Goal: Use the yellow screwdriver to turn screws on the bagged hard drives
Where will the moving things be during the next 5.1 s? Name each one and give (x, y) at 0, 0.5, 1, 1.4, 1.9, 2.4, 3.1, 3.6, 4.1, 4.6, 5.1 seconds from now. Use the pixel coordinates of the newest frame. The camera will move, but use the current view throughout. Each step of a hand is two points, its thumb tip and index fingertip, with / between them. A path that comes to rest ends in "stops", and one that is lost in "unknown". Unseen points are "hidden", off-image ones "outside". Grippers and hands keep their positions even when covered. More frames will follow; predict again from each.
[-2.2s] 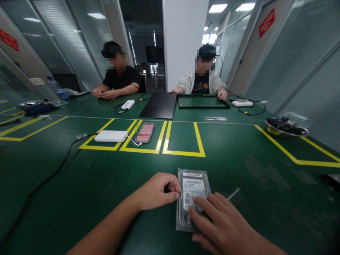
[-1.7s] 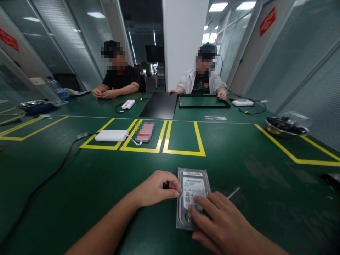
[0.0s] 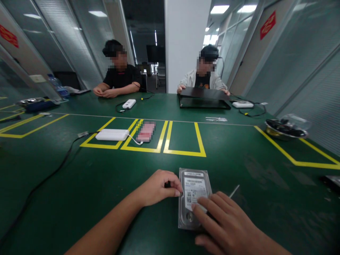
yellow and black screwdriver: (232, 196) (226, 203) (215, 180) (203, 175) (195, 177) (195, 177) (194, 178) (194, 177) (193, 176) (191, 177) (188, 179)
right hand: (199, 235)/(193, 211) (223, 204)/(215, 189) (214, 183)/(216, 166) (207, 173)/(208, 156) (196, 176)/(196, 163) (194, 176)/(196, 164) (193, 180)/(192, 165) (194, 178)/(192, 164) (195, 177)/(189, 163) (193, 178)/(187, 164) (195, 183)/(185, 170)

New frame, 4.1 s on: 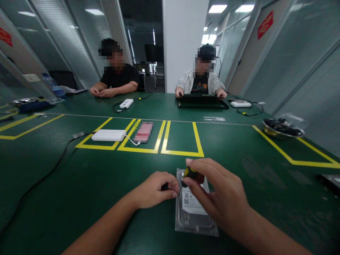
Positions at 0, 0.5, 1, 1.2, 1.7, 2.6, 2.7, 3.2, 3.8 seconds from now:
yellow and black screwdriver: (189, 178) (187, 178) (184, 181) (184, 182) (184, 182) stops
right hand: (190, 179)/(185, 165) (189, 180)/(183, 166) (191, 185)/(180, 172) (188, 187)/(181, 173) (188, 185)/(181, 171) (185, 185)/(181, 172) (187, 183)/(181, 172) (185, 185)/(179, 171) (186, 184)/(178, 173)

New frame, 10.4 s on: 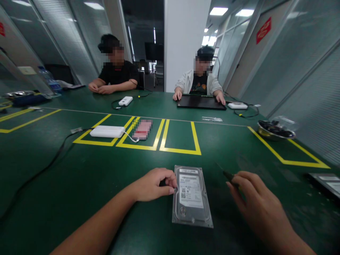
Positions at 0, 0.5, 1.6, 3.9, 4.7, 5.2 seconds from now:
yellow and black screwdriver: (228, 176) (223, 170) stops
left hand: (173, 192)/(175, 189) (177, 189)/(174, 188) (196, 240)/(205, 203) (194, 228)/(203, 200) unknown
right hand: (231, 185)/(230, 180) (226, 184)/(221, 178) (225, 185)/(220, 177) unknown

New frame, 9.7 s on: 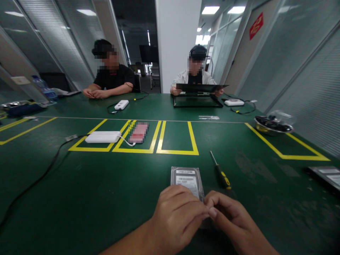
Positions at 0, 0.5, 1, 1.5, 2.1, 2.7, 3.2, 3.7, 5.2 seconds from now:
yellow and black screwdriver: (220, 172) (220, 172) (220, 172) (220, 172) (220, 172) (220, 172) (220, 169) (221, 171) (232, 181)
left hand: (205, 213)/(209, 214) (195, 191)/(196, 195) (204, 192)/(203, 194) (205, 188)/(201, 193) (202, 189)/(202, 194) (201, 188)/(201, 193) (199, 190)/(203, 193) (201, 192)/(203, 191) (209, 241)/(206, 200)
right hand: (208, 206)/(209, 217) (225, 184)/(223, 176) (225, 185)/(221, 172) (226, 185)/(221, 172) (225, 185)/(221, 172) (225, 185)/(220, 172) (225, 184)/(217, 176) (226, 184)/(218, 173) (236, 179)/(245, 164)

